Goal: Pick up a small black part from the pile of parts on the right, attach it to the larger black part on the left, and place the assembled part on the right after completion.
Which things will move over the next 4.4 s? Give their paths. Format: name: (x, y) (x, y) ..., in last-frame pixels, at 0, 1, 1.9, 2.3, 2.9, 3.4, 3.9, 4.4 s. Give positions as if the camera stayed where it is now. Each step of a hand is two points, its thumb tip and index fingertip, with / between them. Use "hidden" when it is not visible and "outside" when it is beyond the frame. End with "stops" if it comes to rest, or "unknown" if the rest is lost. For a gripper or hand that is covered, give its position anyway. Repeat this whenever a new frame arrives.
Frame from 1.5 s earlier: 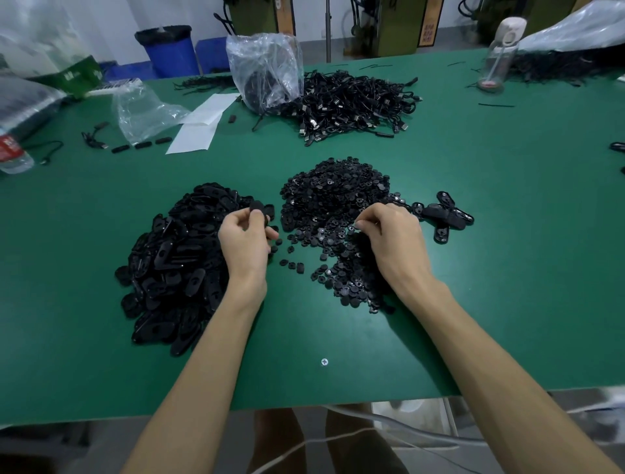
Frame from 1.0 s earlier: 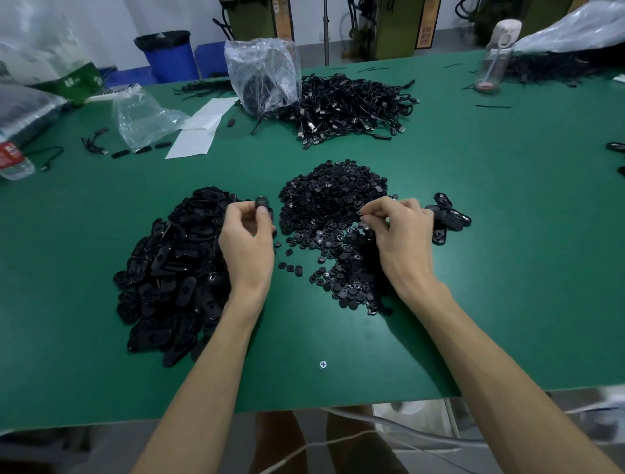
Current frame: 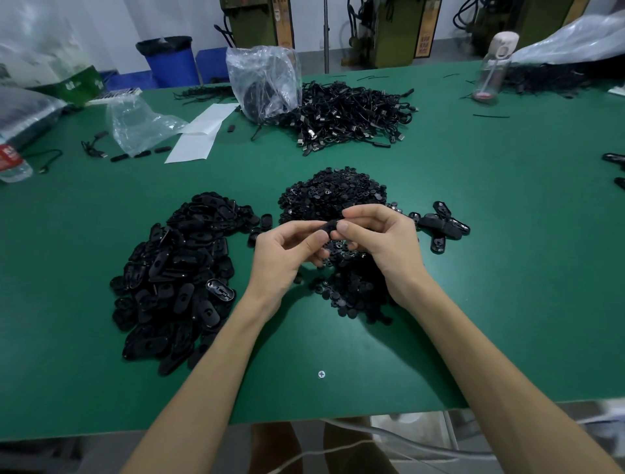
black oval plastic shell: (329, 227) (330, 217) (325, 222) (325, 225) (325, 227) (323, 232) (308, 231) (321, 225)
left hand: (326, 234)/(325, 224) (321, 227)/(325, 228) (332, 236)/(328, 209) (333, 240)/(327, 212) (330, 239)/(326, 219) (326, 238)/(318, 231) (311, 232)/(299, 229) (316, 229)/(305, 225)
right hand: (338, 226)/(344, 215) (334, 225)/(336, 211) (332, 227)/(348, 219) (331, 228)/(350, 223) (333, 231)/(349, 229) (330, 232)/(344, 232) (326, 240)/(333, 237) (331, 231)/(334, 220)

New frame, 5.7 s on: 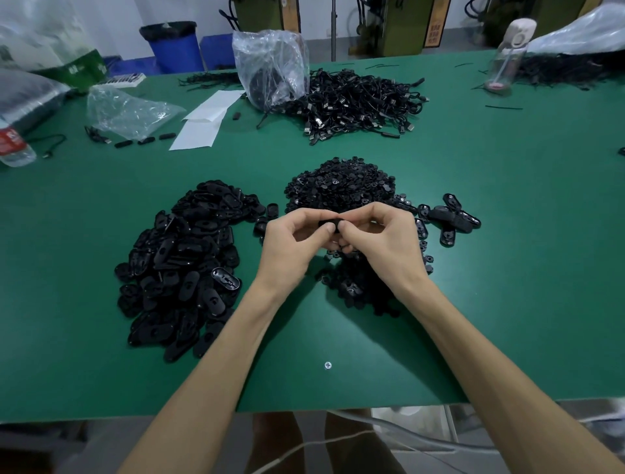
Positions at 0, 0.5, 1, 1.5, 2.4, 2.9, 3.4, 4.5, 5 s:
black oval plastic shell: (332, 224) (337, 220) (424, 194) (448, 220) stops
black oval plastic shell: hidden hidden hidden (307, 186) (324, 201) (330, 207) (327, 203) (334, 205) (333, 208)
small black round button: hidden hidden hidden hidden (343, 215) (344, 200) (338, 201) (343, 201) hidden
left hand: (330, 228)/(333, 218) (330, 225)/(333, 215) (220, 233)/(208, 225) (304, 192)/(306, 186) (324, 212)/(324, 195) (338, 217)/(328, 193) (331, 215)/(329, 189) (334, 219)/(332, 206) (340, 216)/(333, 210)
right hand: (343, 225)/(342, 222) (348, 222)/(347, 216) (432, 196)/(427, 193) (346, 213)/(351, 209) (348, 215)/(344, 213) (351, 199)/(348, 198) (344, 204)/(341, 200) (346, 204)/(347, 199) (341, 207)/(342, 205)

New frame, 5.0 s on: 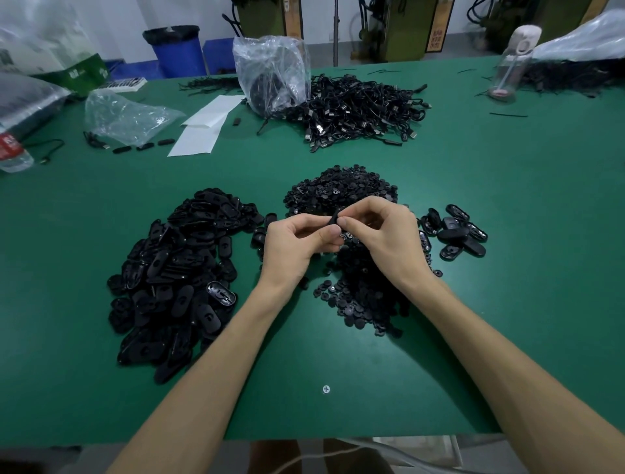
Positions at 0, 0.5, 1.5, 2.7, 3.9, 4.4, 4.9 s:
black oval plastic shell: (333, 221) (329, 214) (335, 221) (335, 211) (451, 226) stops
black oval plastic shell: hidden hidden hidden hidden (325, 224) (323, 219) (311, 222)
left hand: (340, 229)/(334, 222) (325, 220)/(328, 219) (332, 229)/(332, 229) (318, 217)/(322, 211) (318, 227)/(332, 214) (330, 222)/(335, 216) (312, 217)/(327, 216)
right hand: (341, 219)/(342, 218) (341, 220)/(329, 206) (343, 222)/(341, 217) (352, 214)/(351, 211) (338, 236)/(342, 228) (352, 213)/(355, 215) (348, 209)/(346, 214)

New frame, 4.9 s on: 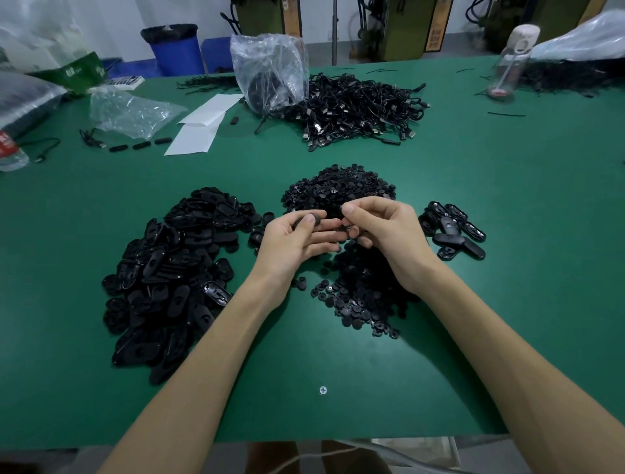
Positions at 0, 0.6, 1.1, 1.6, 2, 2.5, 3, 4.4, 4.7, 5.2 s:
black oval plastic shell: (309, 221) (316, 214) (316, 216) (326, 210) (322, 214) (335, 212) (334, 212) (327, 218) stops
left hand: (309, 217)/(325, 216) (312, 215)/(321, 205) (314, 218)/(324, 206) (319, 213)/(330, 219) (311, 213)/(329, 217) (334, 219)/(334, 219) (334, 219)/(330, 218) (329, 220)/(338, 225) (328, 222)/(329, 227) (328, 222)/(327, 226)
right hand: (346, 208)/(343, 213) (343, 213)/(337, 214) (346, 213)/(337, 202) (349, 214)/(350, 209) (346, 217)/(349, 211) (344, 220)/(345, 215) (339, 218)/(341, 215) (337, 224)/(336, 215) (333, 223)/(337, 218) (339, 226)/(337, 222)

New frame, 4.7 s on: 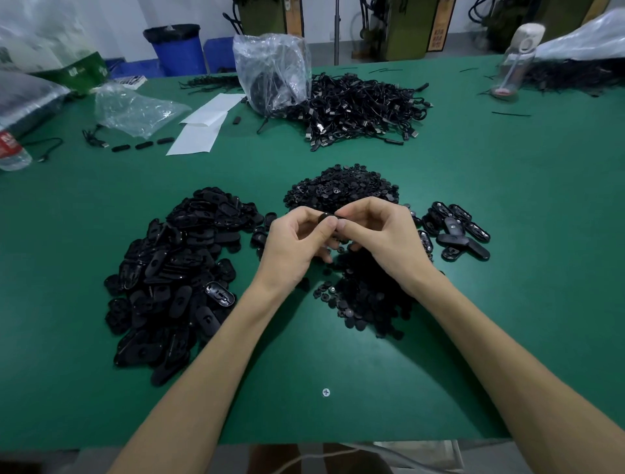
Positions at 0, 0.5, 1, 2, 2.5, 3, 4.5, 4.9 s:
left hand: (331, 222)/(332, 227) (331, 222)/(329, 227) (325, 213)/(333, 222) (326, 219)/(329, 234) (327, 219)/(325, 216) (324, 223)/(322, 224) (331, 220)/(322, 217) (336, 223)/(329, 217)

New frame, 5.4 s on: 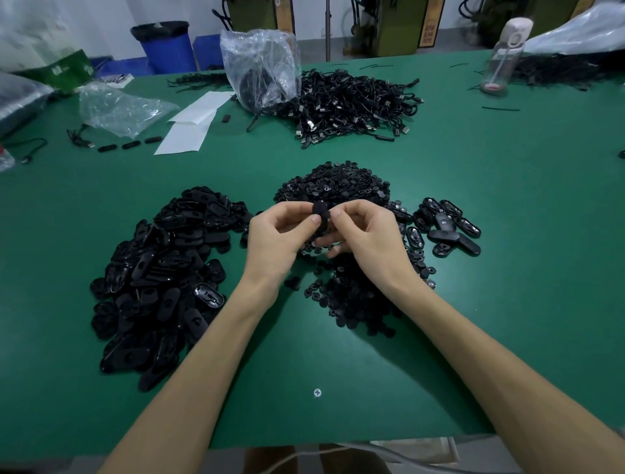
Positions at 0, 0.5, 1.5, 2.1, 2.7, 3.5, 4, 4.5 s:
black oval plastic shell: (320, 215) (323, 217) (323, 216) (324, 209) (326, 222) (327, 219) (411, 184) hidden
left hand: (318, 220)/(316, 210) (313, 219)/(319, 208) (321, 222)/(326, 210) (317, 215)/(319, 205) (321, 227)/(326, 218) (326, 228)/(329, 213) (228, 209)/(238, 199) (217, 209)/(209, 214)
right hand: (335, 212)/(329, 220) (331, 212)/(331, 218) (327, 219)/(332, 222) (345, 201)/(338, 187) (334, 216)/(333, 216) (335, 213)/(336, 213) (416, 182)/(416, 183) (423, 200)/(423, 197)

